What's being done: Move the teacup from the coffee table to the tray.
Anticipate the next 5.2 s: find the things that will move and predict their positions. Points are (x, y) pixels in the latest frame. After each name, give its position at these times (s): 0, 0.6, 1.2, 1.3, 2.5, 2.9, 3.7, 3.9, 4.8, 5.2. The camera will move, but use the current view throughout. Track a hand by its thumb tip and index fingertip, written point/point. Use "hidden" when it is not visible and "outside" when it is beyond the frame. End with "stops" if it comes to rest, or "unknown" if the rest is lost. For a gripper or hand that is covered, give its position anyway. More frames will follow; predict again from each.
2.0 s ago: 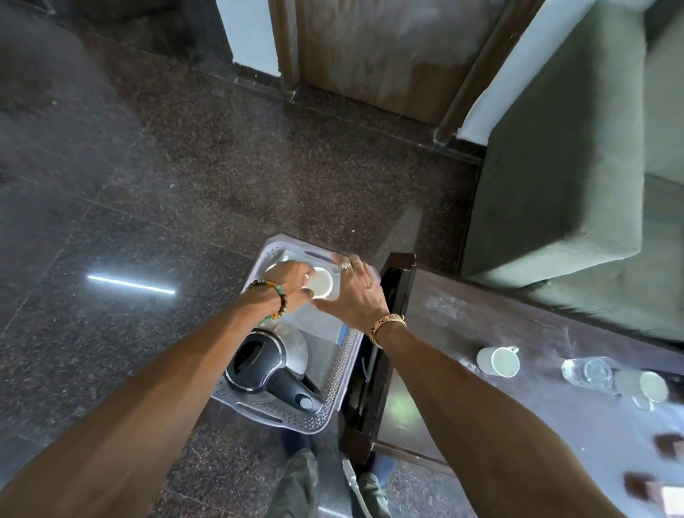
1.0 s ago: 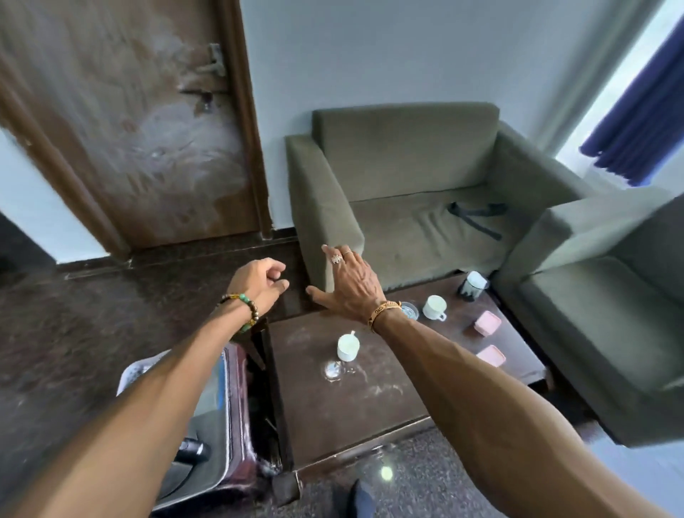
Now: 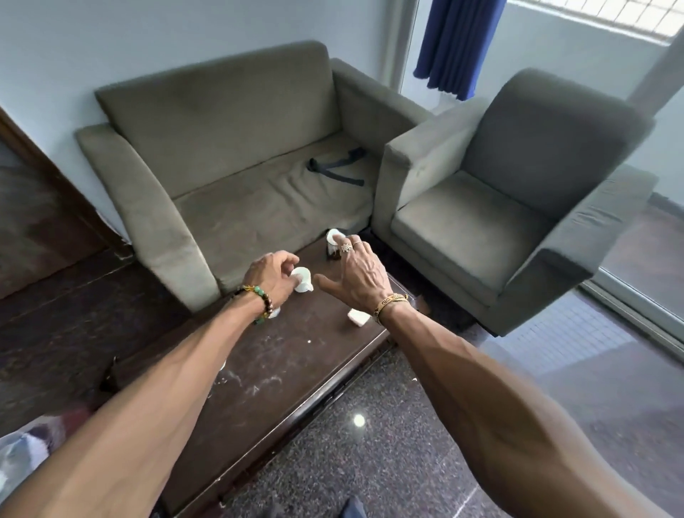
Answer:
white teacup: (301, 279) (301, 279) (301, 279) (301, 279) (308, 274) (290, 230) (133, 378) (28, 462) outside outside
left hand: (299, 278)/(297, 263) (329, 230)/(328, 221) (317, 261)/(312, 255) (315, 268)/(307, 262) (302, 301)/(297, 284) (277, 251)/(278, 241) (126, 425)/(125, 402) (13, 510)/(17, 486) outside outside
right hand: (314, 277)/(337, 236) (345, 235)/(364, 207) (330, 259)/(339, 237) (327, 265)/(334, 244) (305, 285)/(308, 265) (289, 241)/(290, 223) (141, 408)/(124, 363) (43, 498)/(21, 443) outside outside

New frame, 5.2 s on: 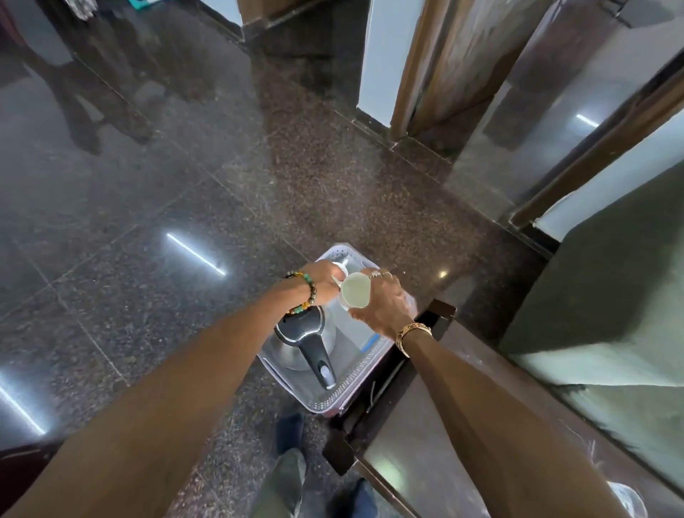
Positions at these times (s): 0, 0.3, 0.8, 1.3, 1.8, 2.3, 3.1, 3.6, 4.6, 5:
white teacup: (356, 290) (331, 277) (325, 283) (335, 288) (335, 291) (326, 288) (316, 288) stops
left hand: (337, 287)/(344, 287) (310, 273)/(320, 276) (307, 277)/(312, 281) (320, 288)/(317, 289) (319, 290)/(319, 289) (310, 281)/(312, 288) (301, 280)/(306, 281) (312, 269)/(317, 271) outside outside
right hand: (348, 310)/(366, 271) (329, 294)/(337, 262) (328, 299)/(331, 268) (339, 305)/(337, 274) (342, 303)/(337, 275) (335, 302)/(327, 272) (324, 297)/(317, 274) (338, 295)/(338, 263) outside outside

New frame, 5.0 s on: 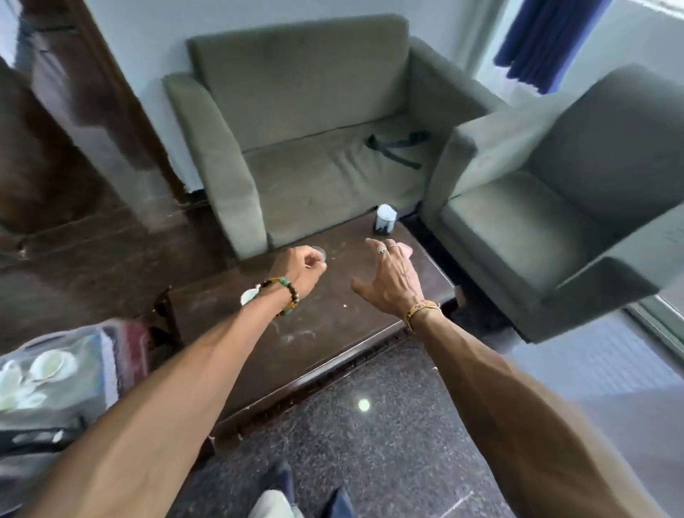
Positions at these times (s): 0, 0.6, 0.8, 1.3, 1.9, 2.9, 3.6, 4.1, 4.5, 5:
white teacup: (250, 297) (250, 297) (250, 297) (250, 297) (250, 297) (250, 294) (193, 187) (199, 149) (192, 189) (25, 286)
left hand: (323, 266)/(323, 263) (380, 231)/(380, 224) (370, 224)/(371, 217) (294, 215)/(291, 213) (239, 288)/(230, 284) (249, 307)/(241, 294) (178, 212)/(179, 186) (181, 180)/(184, 144) (177, 221)/(174, 189) outside
right hand: (350, 282)/(370, 242) (395, 242)/(416, 212) (379, 229)/(400, 199) (314, 219)/(319, 191) (254, 287)/(250, 259) (249, 303)/(247, 282) (189, 205)/(192, 171) (200, 171)/(199, 128) (198, 217)/(184, 163) (28, 320)/(11, 260)

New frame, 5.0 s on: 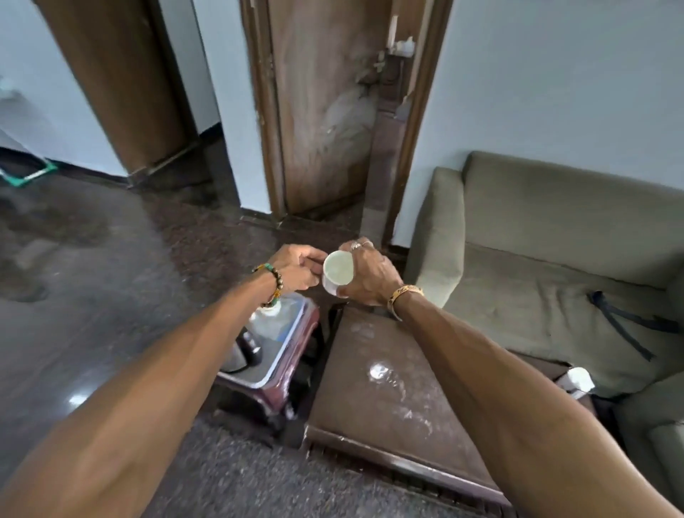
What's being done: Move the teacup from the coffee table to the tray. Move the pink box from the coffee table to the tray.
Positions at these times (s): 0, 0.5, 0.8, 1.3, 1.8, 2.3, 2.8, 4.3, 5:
white teacup: (339, 269) (253, 266) (252, 272) (257, 269) (255, 297) (258, 310) (257, 314) (250, 293) hidden
left hand: (312, 285)/(325, 264) (229, 281)/(241, 262) (233, 286)/(245, 270) (243, 280)/(252, 268) (243, 297)/(256, 293) (249, 306)/(257, 307) (248, 308)/(251, 314) (318, 223)/(314, 205) (409, 167)/(394, 124)
right hand: (329, 288)/(341, 252) (254, 289)/(262, 248) (251, 293)/(261, 260) (257, 288)/(265, 259) (256, 310)/(266, 290) (253, 320)/(267, 306) (252, 323)/(265, 310) (333, 250)/(359, 221) (430, 222)/(501, 177)

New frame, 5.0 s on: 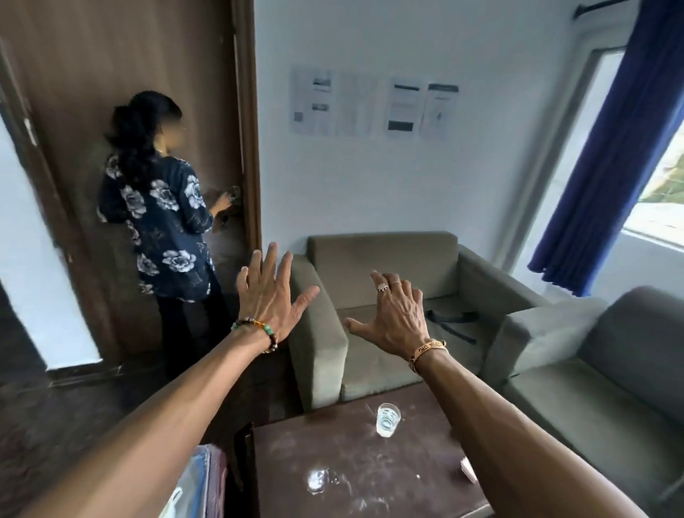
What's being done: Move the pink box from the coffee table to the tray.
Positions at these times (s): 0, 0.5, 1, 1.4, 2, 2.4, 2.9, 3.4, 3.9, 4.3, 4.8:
small pink box: (469, 469) (469, 469) (469, 469) (469, 469) (469, 469) (469, 469) (469, 469) (469, 469) (469, 469) (470, 444) (461, 375)
left hand: (313, 286)/(284, 254) (430, 304)/(404, 270) (517, 329)/(495, 296) (557, 330)/(538, 299) (583, 362)/(560, 335) (562, 352)/(540, 328) (516, 364)/(497, 346) (490, 376)/(474, 361) (473, 415)/(459, 402) (468, 427)/(467, 426) (467, 368)/(460, 367)
right hand: (345, 322)/(374, 274) (468, 335)/(501, 290) (558, 357)/(594, 321) (603, 359)/(646, 330) (614, 380)/(646, 357) (590, 367)/(613, 344) (543, 374)/(560, 355) (504, 385)/(516, 369) (484, 416)/(487, 406) (482, 428)/(480, 427) (479, 362)/(473, 360)

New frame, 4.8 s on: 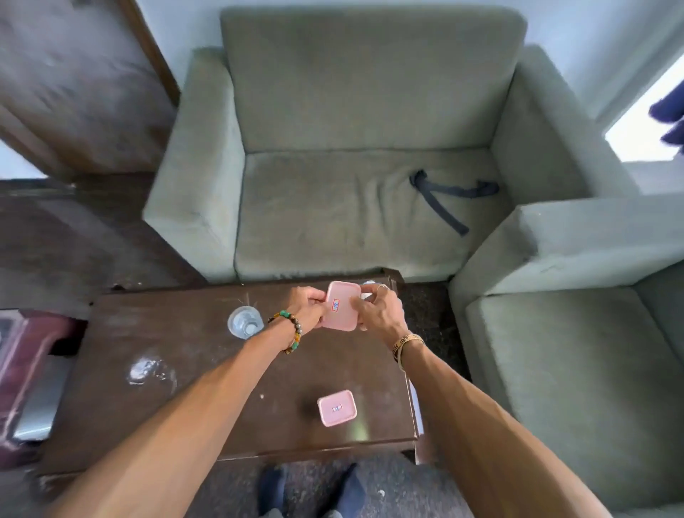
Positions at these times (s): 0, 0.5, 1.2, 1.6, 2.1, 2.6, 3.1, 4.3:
small pink box: (342, 305) (147, 297) outside outside outside outside outside outside
left hand: (328, 309)/(325, 301) (140, 311)/(140, 289) outside outside outside outside outside outside
right hand: (356, 303)/(355, 294) (175, 295)/(175, 272) outside outside outside outside outside outside

